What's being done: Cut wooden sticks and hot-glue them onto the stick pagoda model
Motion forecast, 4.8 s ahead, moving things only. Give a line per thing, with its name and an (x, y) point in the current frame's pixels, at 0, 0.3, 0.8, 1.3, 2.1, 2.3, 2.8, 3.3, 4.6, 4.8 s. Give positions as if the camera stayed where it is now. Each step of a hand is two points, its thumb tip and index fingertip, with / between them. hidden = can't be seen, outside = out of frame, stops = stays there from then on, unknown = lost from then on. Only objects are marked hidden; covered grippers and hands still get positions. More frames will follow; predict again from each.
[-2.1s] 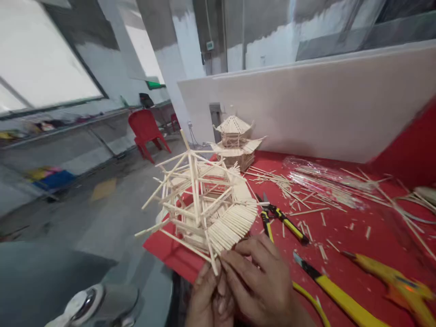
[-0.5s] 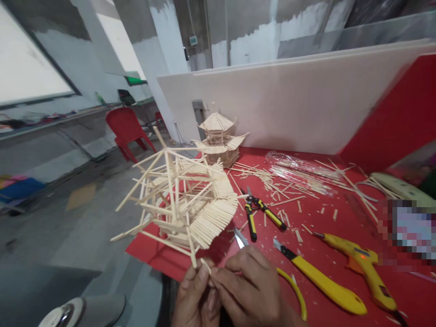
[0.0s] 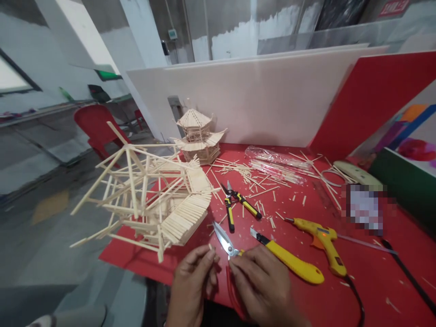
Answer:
short wooden stick piece: (211, 248) (215, 244) (236, 234) (231, 226) (237, 221) (237, 215) (233, 218) hidden (221, 238) (224, 238)
left hand: (217, 251)/(214, 252) (222, 246)/(216, 248) (242, 237)/(237, 239) (235, 228)/(233, 234) (241, 223)/(238, 227) (242, 216)/(238, 222) (237, 218)/(235, 220) (242, 224)/(245, 221) (227, 241)/(224, 238) (228, 236)/(228, 240)
right hand: (239, 267)/(231, 264) (258, 247)/(251, 245) (277, 212)/(272, 217) (255, 187)/(255, 184) (255, 187)/(259, 189) (249, 182)/(250, 177) (246, 182)/(246, 178) (268, 197)/(268, 203) (246, 232)/(246, 237) (241, 236)/(244, 245)

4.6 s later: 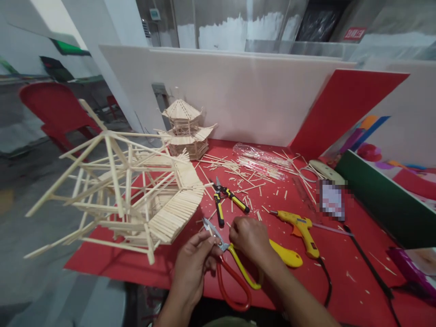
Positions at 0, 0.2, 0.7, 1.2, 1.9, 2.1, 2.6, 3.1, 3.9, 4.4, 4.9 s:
short wooden stick piece: (212, 235) (215, 235) (226, 229) (223, 211) (248, 212) (247, 205) (250, 200) (250, 203) (232, 197) (236, 198) (238, 203)
small wooden stick offcut: hidden hidden hidden hidden hidden hidden hidden hidden (243, 190) (238, 198) (240, 205)
left hand: (219, 238)/(214, 235) (220, 232)/(218, 237) (231, 230)/(229, 234) (233, 214)/(225, 217) (256, 213)/(250, 218) (256, 206)/(250, 212) (257, 200)/(246, 203) (257, 203)/(246, 205) (240, 198)/(236, 203) (240, 197)/(237, 204) (244, 204)/(241, 212)
right hand: (235, 228)/(235, 232) (231, 232)/(233, 241) (229, 232)/(229, 246) (240, 217)/(239, 222) (255, 221)/(249, 226) (282, 201)/(278, 204) (285, 189)/(284, 186) (266, 201)/(262, 204) (246, 191)/(247, 190) (237, 196)/(240, 204) (240, 205)/(240, 209)

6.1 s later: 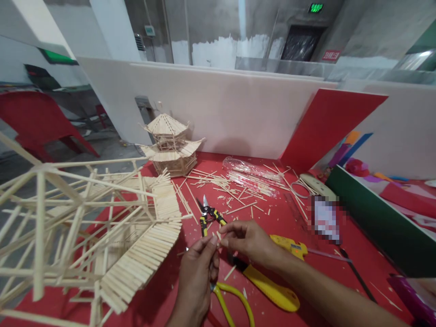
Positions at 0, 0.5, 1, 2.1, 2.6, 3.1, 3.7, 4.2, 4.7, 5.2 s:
short wooden stick piece: (214, 236) (208, 226) (204, 218) (233, 213) (228, 213) (223, 210) stops
left hand: (220, 237)/(218, 242) (212, 232)/(208, 234) (204, 219)/(207, 227) (239, 213)/(233, 217) (231, 212)/(228, 216) (228, 210)/(224, 215) stops
right hand: (219, 242)/(220, 236) (219, 242)/(218, 244) (205, 187)/(207, 184) (252, 187)/(249, 189) (239, 193)/(235, 194) (228, 184)/(229, 185) (225, 185)/(225, 183) (225, 183)/(226, 181) (227, 177)/(227, 175) (240, 183)/(241, 182)

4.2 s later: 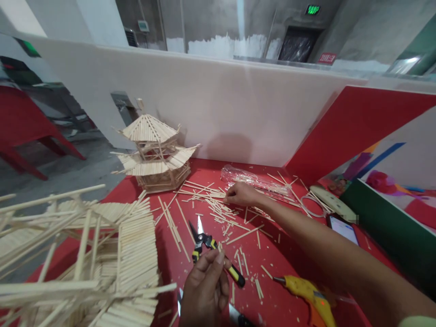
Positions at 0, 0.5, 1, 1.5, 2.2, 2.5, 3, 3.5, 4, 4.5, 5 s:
short wooden stick piece: (221, 249) (220, 246) (222, 249) (218, 247) (222, 253) (220, 255) (243, 271) (244, 273) (247, 278) (258, 301) outside
thin wooden stick: hidden hidden hidden hidden hidden (256, 210) (249, 275) (249, 279) (251, 282) (261, 304) outside
left hand: (226, 253)/(222, 254) (225, 252)/(223, 252) (228, 254)/(225, 254) (226, 254)/(218, 248) (235, 264)/(225, 256) (232, 264)/(225, 258) (252, 279)/(246, 274) (255, 282)/(250, 277) (260, 291)/(254, 281) (276, 315)/(260, 300) outside
right hand: (225, 199)/(226, 196) (227, 191)/(227, 187) (243, 200)/(245, 198) (262, 209)/(260, 202) (257, 210)/(257, 204) (253, 214)/(256, 217) (245, 275)/(251, 272) (246, 282)/(248, 279) (251, 285)/(247, 285) (324, 314)/(302, 288) outside

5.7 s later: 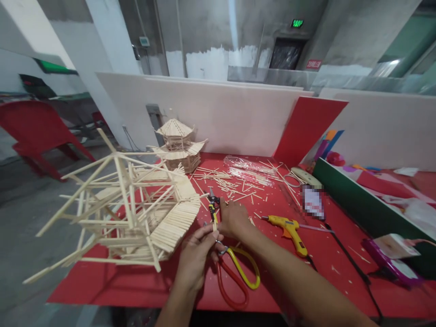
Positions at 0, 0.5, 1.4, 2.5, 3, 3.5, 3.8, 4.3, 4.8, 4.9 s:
yellow and black pruning snips: (215, 205) (241, 181) (278, 219) (250, 231) (245, 236) (247, 236) (248, 239) stops
thin wooden stick: (216, 232) (215, 226) (225, 228) (221, 230) (223, 231) (224, 229) (226, 225) (227, 224) (231, 229) (232, 230)
left hand: (222, 231)/(218, 226) (217, 230)/(213, 226) (224, 232)/(224, 230) (223, 232)/(222, 230) (231, 232)/(226, 234) (231, 229)/(229, 233) (232, 224)/(230, 229) (232, 224)/(231, 226) (234, 229)/(228, 238) (234, 231)/(227, 239)
right hand: (211, 218)/(219, 202) (252, 186)/(237, 197) (302, 250)/(266, 232) (263, 251)/(247, 230) (262, 257)/(248, 238) (267, 264)/(244, 242) (271, 276)/(246, 251) (267, 281)/(241, 251) (264, 271)/(242, 238) (264, 269)/(244, 229)

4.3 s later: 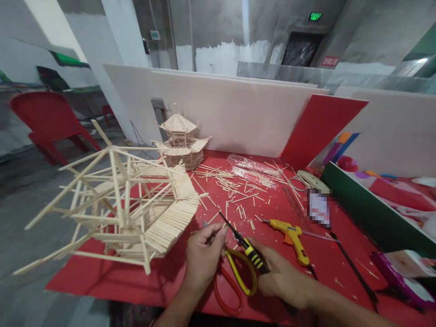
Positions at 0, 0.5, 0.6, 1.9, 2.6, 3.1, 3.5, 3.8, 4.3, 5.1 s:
yellow and black pruning snips: (245, 245) (247, 243) (247, 243) (244, 244) (246, 235) (232, 191) (235, 193) stops
yellow utility knife: (264, 247) (264, 247) (264, 247) (264, 247) (264, 247) (264, 247) (264, 247) (264, 247) (264, 247) (253, 256)
thin wooden stick: (224, 227) (228, 233) (229, 234) (223, 225) (219, 217) (219, 219) (222, 214) hidden hidden hidden
left hand: (230, 228)/(229, 229) (231, 234)/(224, 242) (230, 236)/(223, 243) (224, 225)/(224, 228) (220, 218)/(218, 220) (221, 218)/(216, 223) (228, 214)/(225, 222) (220, 222)/(217, 214) (228, 250)/(226, 254) (230, 245)/(229, 257)
right hand: (263, 291)/(238, 256) (261, 279)/(239, 243) (260, 277)/(242, 233) (264, 294)/(237, 254) (258, 273)/(239, 250) (235, 201)/(234, 190) (234, 206)/(234, 215) (246, 226)/(244, 234) (241, 254)/(231, 248) (253, 269)/(248, 250)

